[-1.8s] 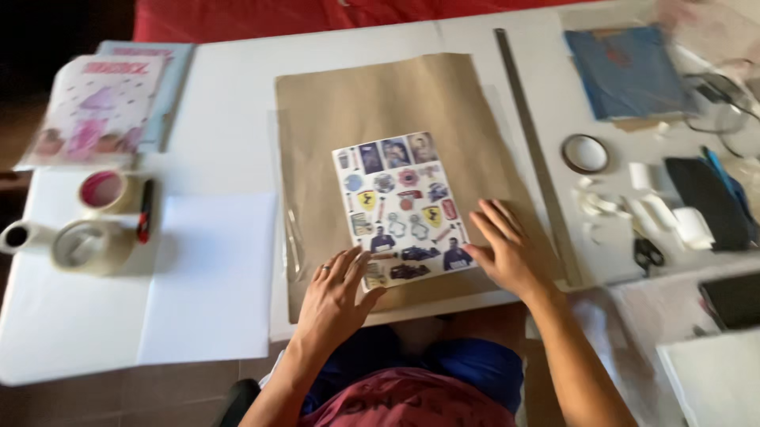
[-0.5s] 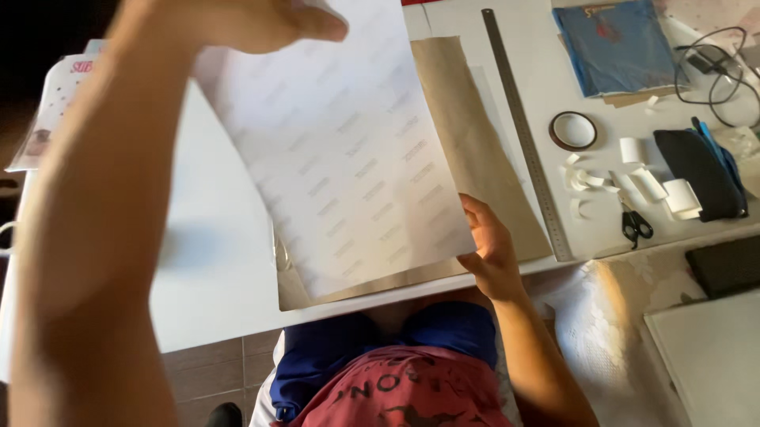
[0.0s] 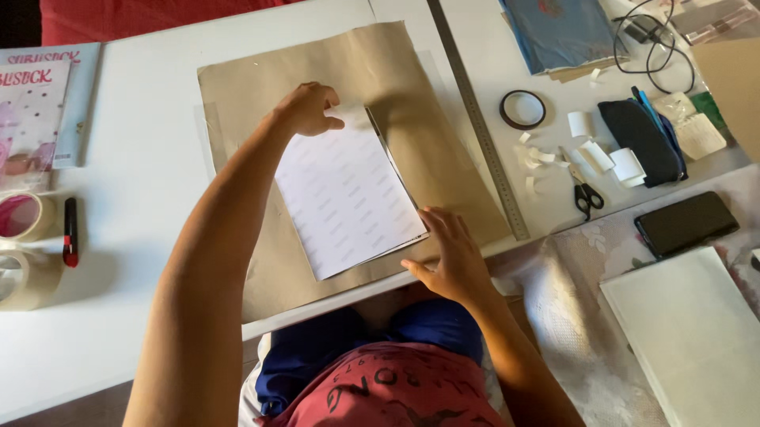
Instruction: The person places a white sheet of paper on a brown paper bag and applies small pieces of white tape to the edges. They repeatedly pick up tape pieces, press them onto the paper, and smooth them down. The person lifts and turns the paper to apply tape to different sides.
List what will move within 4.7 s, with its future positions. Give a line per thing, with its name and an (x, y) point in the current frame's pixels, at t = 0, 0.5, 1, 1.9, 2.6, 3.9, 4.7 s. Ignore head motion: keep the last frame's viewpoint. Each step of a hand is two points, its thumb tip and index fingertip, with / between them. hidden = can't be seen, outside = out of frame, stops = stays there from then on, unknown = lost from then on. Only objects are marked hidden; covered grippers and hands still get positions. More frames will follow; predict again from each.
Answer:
white paper sheet: (347, 196) (349, 199) (352, 202) (334, 110) (335, 135) (362, 148) (373, 195)
left hand: (339, 126)/(335, 101) (348, 138)/(336, 118) (359, 139)/(335, 124) (236, 70)/(217, 70) (281, 179)/(245, 126) (314, 197)/(311, 191) (330, 167)/(320, 162)
right hand: (410, 260)/(421, 213) (412, 249)/(418, 225) (411, 251)/(418, 231) (462, 146)/(501, 120) (370, 75)/(358, 67) (414, 116)/(425, 97) (457, 147)/(426, 141)

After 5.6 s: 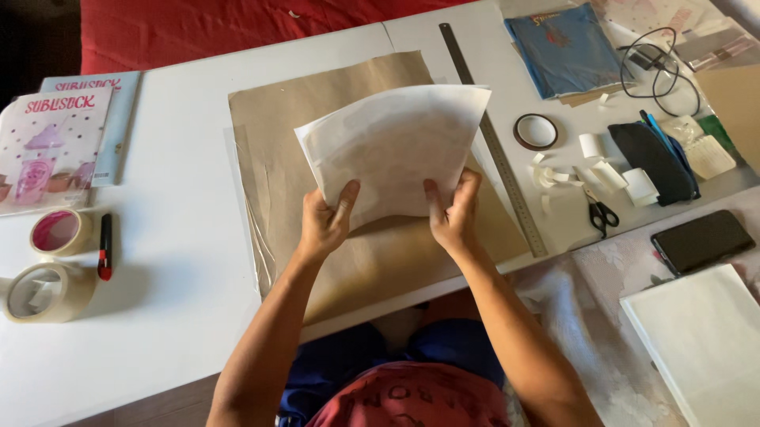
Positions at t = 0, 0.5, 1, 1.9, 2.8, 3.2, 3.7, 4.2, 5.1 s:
white paper sheet: (394, 154) (371, 166) (374, 215) (373, 230) (388, 230) stops
printed sticker sheet with white back: (394, 154) (371, 166) (374, 215) (373, 230) (388, 230) stops
small piece of white tape: hidden hidden hidden (554, 173) (457, 213) (447, 241) (431, 238) (465, 183) (431, 134)
left hand: (348, 189)/(354, 192) (349, 193)/(351, 198) (357, 213)/(354, 213) (380, 202)/(382, 186) (440, 211)/(443, 204) (438, 246)/(443, 251) (431, 246)/(430, 254) (59, 257)/(63, 249) (242, 199)/(244, 184)
right hand: (426, 183)/(449, 174) (436, 209)/(447, 199) (459, 229)/(460, 215) (554, 180)/(553, 168) (471, 220)/(463, 204) (461, 241)/(447, 230) (432, 258)/(431, 237) (477, 174)/(467, 170) (407, 183)/(429, 140)

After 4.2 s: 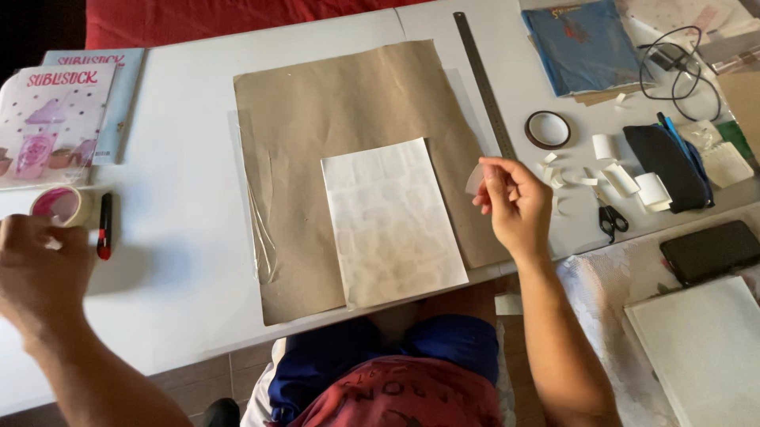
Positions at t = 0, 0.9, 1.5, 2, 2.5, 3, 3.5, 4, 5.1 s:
white paper sheet: (392, 223) (392, 223) (399, 225) (396, 224) (394, 223) (384, 216) (405, 215) (403, 127) (408, 150)
printed sticker sheet with white back: (392, 223) (392, 223) (399, 225) (396, 224) (394, 223) (384, 216) (405, 215) (403, 127) (408, 150)
small piece of white tape: (475, 179) (442, 127) (441, 128) (447, 134) (451, 221) (470, 195) (461, 191) (527, 139) hidden
left hand: (59, 233)/(63, 225) (246, 183)/(248, 169) (360, 203)/(331, 153) (359, 200)/(331, 154) (351, 199)/(334, 158) (338, 219)/(314, 199) (354, 213)/(327, 207) (340, 181)/(338, 163) (351, 181)/(342, 184)
right hand: (488, 170)/(477, 166) (415, 176)/(439, 133) (407, 192)/(438, 131) (409, 197)/(443, 139) (460, 289)/(445, 230) (445, 236)/(473, 195) (456, 247)/(471, 189) (484, 230)/(535, 162) (438, 177)/(471, 153)

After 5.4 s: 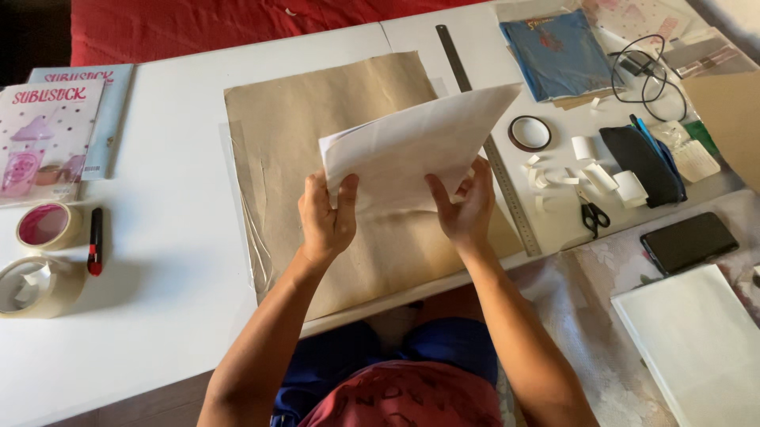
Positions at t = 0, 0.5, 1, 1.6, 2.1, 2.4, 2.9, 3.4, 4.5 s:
white paper sheet: (410, 154) (389, 151) (388, 143) (379, 146) (379, 129) (374, 141) (372, 170) (389, 210) (391, 246)
printed sticker sheet with white back: (410, 154) (389, 151) (388, 143) (379, 146) (379, 129) (374, 141) (372, 170) (389, 210) (391, 246)
left hand: (344, 183)/(337, 190) (352, 174)/(349, 167) (344, 160)/(348, 163) (341, 166)/(341, 177) (337, 143)/(336, 156) (326, 129)/(333, 119) (322, 181)/(303, 204) (333, 220)/(337, 224) (342, 257)/(339, 266)
right hand: (433, 177)/(464, 155) (426, 191)/(447, 170) (440, 195)/(458, 166) (432, 174)/(441, 154) (440, 165)/(450, 160) (434, 173)/(433, 153) (451, 150)/(466, 136) (482, 143)/(503, 105) (548, 121)/(559, 109)

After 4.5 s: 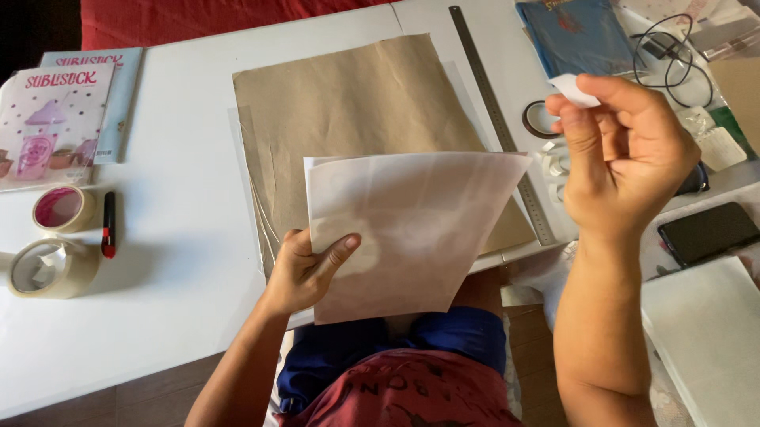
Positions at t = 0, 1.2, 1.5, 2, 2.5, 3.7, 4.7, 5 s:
white paper sheet: (401, 231) (413, 239) (413, 239) (414, 246) (414, 256) (424, 252) (435, 239) (429, 238)
printed sticker sheet with white back: (401, 231) (413, 239) (413, 239) (414, 246) (414, 256) (424, 252) (435, 239) (429, 238)
small piece of white tape: (575, 90) (454, 164) (455, 169) (466, 182) hidden hidden hidden hidden
left hand: (352, 242)/(349, 251) (366, 251)/(352, 260) (366, 249)/(355, 257) (368, 250)/(353, 264) (368, 249)/(361, 259) (383, 257)/(368, 271) (392, 251)/(362, 267) (367, 182)/(377, 196)
right hand: (570, 100)/(582, 87) (458, 167)/(457, 155) (462, 174)/(454, 168) (468, 194)/(457, 175) (479, 231)/(458, 194) (474, 183)/(466, 161) (463, 169)/(465, 173) (459, 173)/(466, 176)

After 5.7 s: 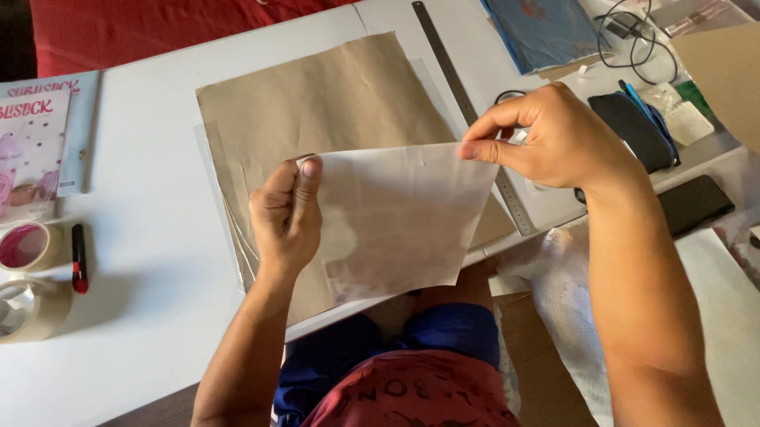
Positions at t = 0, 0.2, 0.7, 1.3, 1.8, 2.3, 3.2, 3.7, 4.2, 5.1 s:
white paper sheet: (398, 219) (390, 216) (335, 198) (344, 222) stops
printed sticker sheet with white back: (398, 219) (390, 216) (335, 198) (344, 222) stops
small piece of white tape: hidden hidden hidden hidden (525, 140) (527, 148) (465, 169) (453, 218) (443, 227) (439, 233)
left hand: (308, 166)/(300, 204) (294, 158)/(308, 185) (251, 149)/(243, 175) (280, 170)/(258, 165) (316, 176)/(290, 153) (427, 222)/(421, 201) (448, 203)/(441, 174) (443, 226)/(448, 224) (433, 237)/(436, 240) (437, 239)/(431, 250)
right hand: (464, 153)/(464, 148) (467, 137)/(468, 131) (531, 171)/(531, 166) (516, 163)/(520, 143) (525, 153)/(527, 138) (525, 149)/(525, 140) (483, 167)/(476, 165) (484, 206)/(467, 214) (481, 214)/(455, 224) (464, 232)/(445, 234)

